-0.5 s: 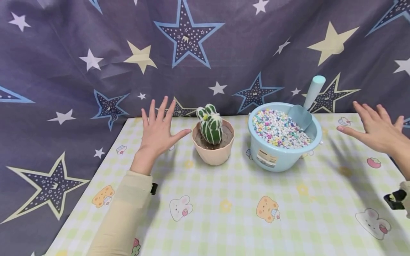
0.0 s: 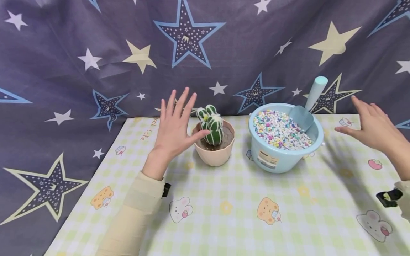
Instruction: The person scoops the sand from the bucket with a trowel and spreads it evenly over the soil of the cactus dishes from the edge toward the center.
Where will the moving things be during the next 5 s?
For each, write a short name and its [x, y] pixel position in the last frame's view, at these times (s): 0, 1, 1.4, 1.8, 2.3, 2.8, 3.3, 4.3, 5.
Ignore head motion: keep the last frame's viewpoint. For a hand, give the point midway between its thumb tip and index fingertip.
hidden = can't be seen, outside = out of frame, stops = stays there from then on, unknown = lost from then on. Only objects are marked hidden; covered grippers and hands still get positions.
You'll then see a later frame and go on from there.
light blue trowel: [308, 107] [308, 107] [308, 107] [308, 107] [308, 107] [311, 106] [324, 110] [329, 131] [332, 134]
left hand: [197, 112] [258, 129] [264, 132] [262, 134] stops
right hand: [337, 110] [327, 89] [320, 85] [315, 85] [309, 85] [313, 83] [337, 78] [349, 104] [362, 112]

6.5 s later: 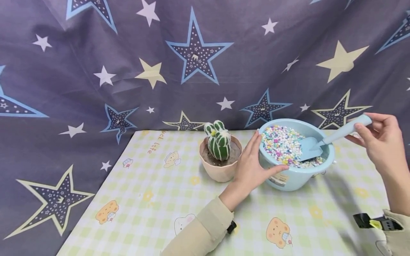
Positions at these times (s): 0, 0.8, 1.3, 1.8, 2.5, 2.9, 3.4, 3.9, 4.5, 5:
light blue trowel: [331, 139] [325, 144] [327, 147] [329, 147] [337, 144] [342, 146] [341, 146] [332, 141] [305, 134] [288, 132]
right hand: [351, 119] [344, 130] [349, 135] [351, 134] [366, 133] [374, 139] [374, 142] [362, 137] [335, 128] [313, 124]

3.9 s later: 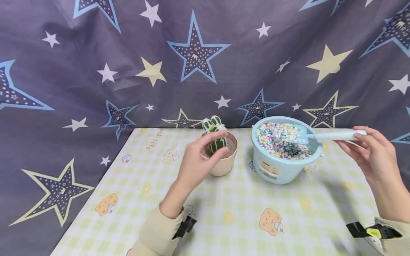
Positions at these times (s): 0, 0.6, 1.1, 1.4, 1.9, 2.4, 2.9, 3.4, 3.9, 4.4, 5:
light blue trowel: [320, 136] [296, 129] [280, 127] [274, 129] [268, 131] [262, 130] [258, 131] [255, 131] stops
left hand: [222, 141] [194, 135] [195, 139] [198, 141] [199, 144] stops
right hand: [346, 132] [323, 123] [303, 120] [296, 120] [289, 120] [281, 119] [276, 118] [272, 117] [270, 114] [268, 115] [266, 115]

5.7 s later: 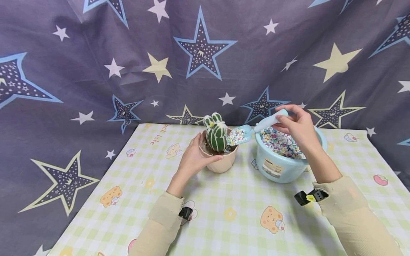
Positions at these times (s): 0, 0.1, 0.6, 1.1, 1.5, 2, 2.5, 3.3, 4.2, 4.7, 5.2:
right hand: [269, 113] [269, 113] [267, 112] [266, 112] [266, 112] [266, 112] [264, 112] [261, 112] [258, 113] stops

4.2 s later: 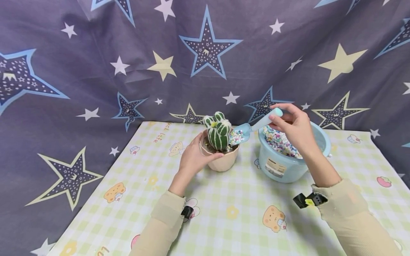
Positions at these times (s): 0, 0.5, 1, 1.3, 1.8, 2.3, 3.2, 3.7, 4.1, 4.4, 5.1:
light blue trowel: [255, 127] [255, 127] [254, 127] [253, 127] [253, 128] [252, 129] [257, 129] [264, 129] [274, 129] [286, 130] [313, 126]
right hand: [263, 112] [262, 113] [261, 113] [259, 113] [258, 114] [258, 115] [264, 112] [275, 111] [289, 111] [301, 110] [339, 106]

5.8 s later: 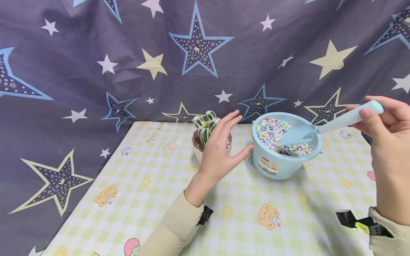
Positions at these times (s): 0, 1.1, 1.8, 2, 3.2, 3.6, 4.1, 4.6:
light blue trowel: [327, 127] [325, 136] [321, 142] [317, 143] [304, 132] [301, 130] [309, 134] [315, 134]
left hand: [242, 131] [255, 134] stops
right hand: [357, 103] [348, 120] [346, 131] [341, 133] [319, 122] [315, 120] [326, 125] [337, 126]

